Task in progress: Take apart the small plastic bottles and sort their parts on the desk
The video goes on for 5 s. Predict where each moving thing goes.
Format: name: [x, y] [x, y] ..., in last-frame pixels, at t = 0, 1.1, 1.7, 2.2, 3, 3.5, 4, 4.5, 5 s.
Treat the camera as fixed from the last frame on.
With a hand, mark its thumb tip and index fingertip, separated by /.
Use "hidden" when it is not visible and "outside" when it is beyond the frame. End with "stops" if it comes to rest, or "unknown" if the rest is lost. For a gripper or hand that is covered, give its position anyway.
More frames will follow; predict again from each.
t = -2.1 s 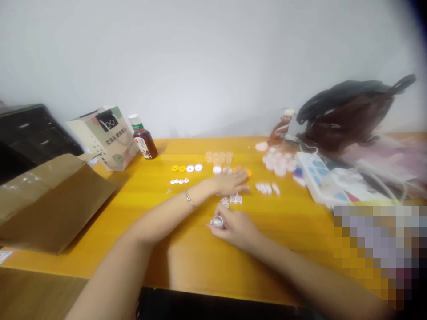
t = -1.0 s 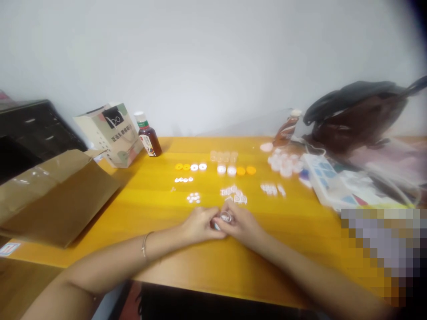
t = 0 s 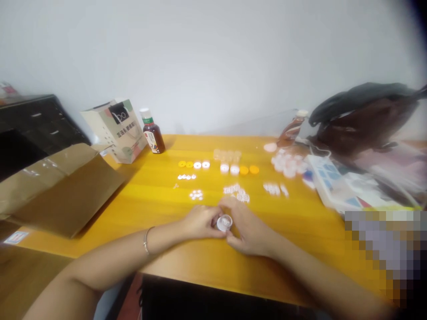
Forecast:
clear plastic bottle cover: [225, 222] [225, 222] [225, 219] [223, 221] [224, 220] [249, 174] [248, 157] stops
right hand: [227, 229]/[219, 211] [219, 229]/[224, 204] [223, 224]/[225, 213] [224, 226]/[223, 219] [223, 223]/[222, 219] [248, 177]/[256, 172] [244, 160]/[248, 156] [245, 157]/[250, 151] [220, 224]/[224, 221]

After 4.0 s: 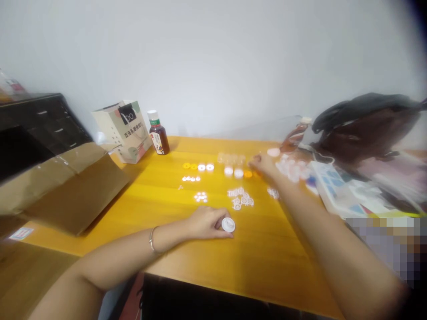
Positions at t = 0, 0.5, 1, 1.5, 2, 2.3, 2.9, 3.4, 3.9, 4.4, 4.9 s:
small translucent plastic sleeve: hidden hidden [229, 222] [230, 223] [235, 200] [235, 200] [238, 199] [234, 198] [231, 199] [233, 205] [234, 205]
left hand: [233, 238]/[229, 222] [233, 237]/[229, 222] [232, 236]/[222, 224] [234, 235]/[228, 228] [234, 247]/[231, 226] [231, 225]/[229, 211] [234, 200]/[237, 200] [231, 201]/[233, 194] [230, 203]/[231, 196] [229, 206]/[235, 203] [230, 207]/[236, 204]
right hand: [248, 164]/[252, 160] [250, 161]/[255, 156] [225, 227]/[229, 224] [228, 217]/[236, 223] [234, 202]/[230, 199] [235, 203]/[228, 192] [236, 202]/[242, 199] [235, 202]/[234, 205] stops

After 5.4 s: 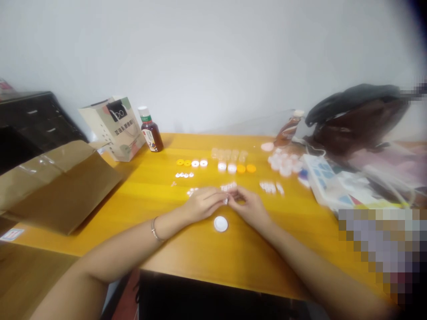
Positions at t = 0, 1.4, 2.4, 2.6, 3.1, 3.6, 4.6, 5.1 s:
small translucent plastic sleeve: [225, 201] [239, 187] hidden hidden hidden [243, 190] stops
small white plastic stem: hidden [219, 188] [225, 195] [227, 194] [225, 198] stops
left hand: [223, 203]/[229, 198] [218, 193]/[220, 184] [223, 199]/[223, 187] [222, 194]/[220, 192] [221, 195]/[222, 201] stops
right hand: [228, 198]/[226, 196] [240, 185]/[241, 189] [226, 199]/[225, 196] [228, 195]/[229, 197] [223, 205]/[227, 199] [229, 195]/[232, 208] [229, 194]/[232, 207] [232, 195]/[235, 205]

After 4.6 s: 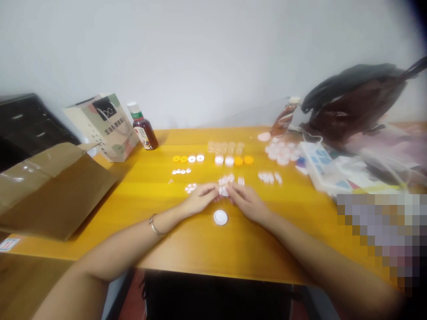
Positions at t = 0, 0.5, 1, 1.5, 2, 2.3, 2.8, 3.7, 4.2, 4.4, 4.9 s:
small white plastic stem: [223, 191] [224, 191] [218, 187] [219, 188] [221, 188] [225, 193] [275, 165] [278, 176] [278, 178] stops
left hand: [221, 190]/[220, 198] [221, 190]/[220, 198] [215, 187]/[217, 193] [218, 187]/[219, 195] [219, 189]/[219, 196] [221, 191]/[221, 199] [222, 192]/[224, 198] [223, 199]/[225, 203] [221, 228]/[224, 214] [225, 233]/[224, 211] [227, 231]/[223, 209]
right hand: [227, 187]/[231, 200] [229, 189]/[234, 197] [245, 171]/[254, 183] [231, 180]/[241, 188] [226, 189]/[225, 182] [226, 194]/[224, 194] [277, 160]/[278, 163] [275, 174]/[281, 179] [249, 175]/[257, 178] [226, 228]/[228, 211] [224, 223]/[227, 212]

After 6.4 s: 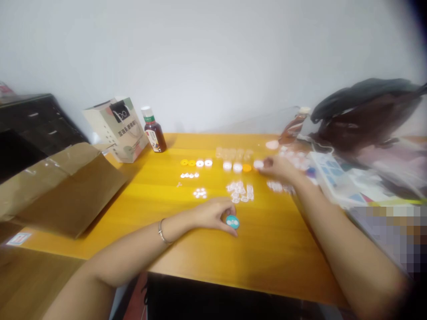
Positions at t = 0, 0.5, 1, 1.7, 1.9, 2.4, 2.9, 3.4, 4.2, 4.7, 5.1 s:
small white plastic plug: [230, 222] [230, 222] [229, 222] [230, 222] [231, 222] [229, 221] [231, 222] [199, 176] stops
left hand: [238, 238]/[233, 218] [238, 238]/[233, 218] [238, 238]/[233, 218] [231, 236]/[233, 214] [231, 226]/[230, 218] [230, 226]/[226, 222] [229, 223]/[227, 220] [199, 187]/[200, 189] [234, 226]/[237, 223] [237, 222]/[236, 220] [235, 218]/[233, 217]

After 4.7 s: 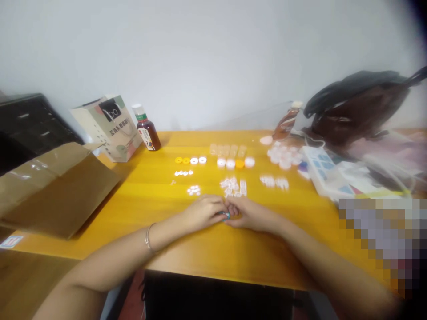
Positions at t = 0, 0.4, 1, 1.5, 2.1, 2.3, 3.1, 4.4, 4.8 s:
tiny white plastic valve: [225, 214] hidden hidden hidden [198, 193] [198, 193] hidden hidden hidden
left hand: [229, 217]/[229, 215] [227, 214]/[226, 213] [228, 215]/[222, 214] [203, 190]/[199, 191] [196, 190]/[191, 193] [197, 191]/[192, 193] [218, 209]/[217, 210] [219, 211]/[217, 210] [221, 208]/[221, 208]

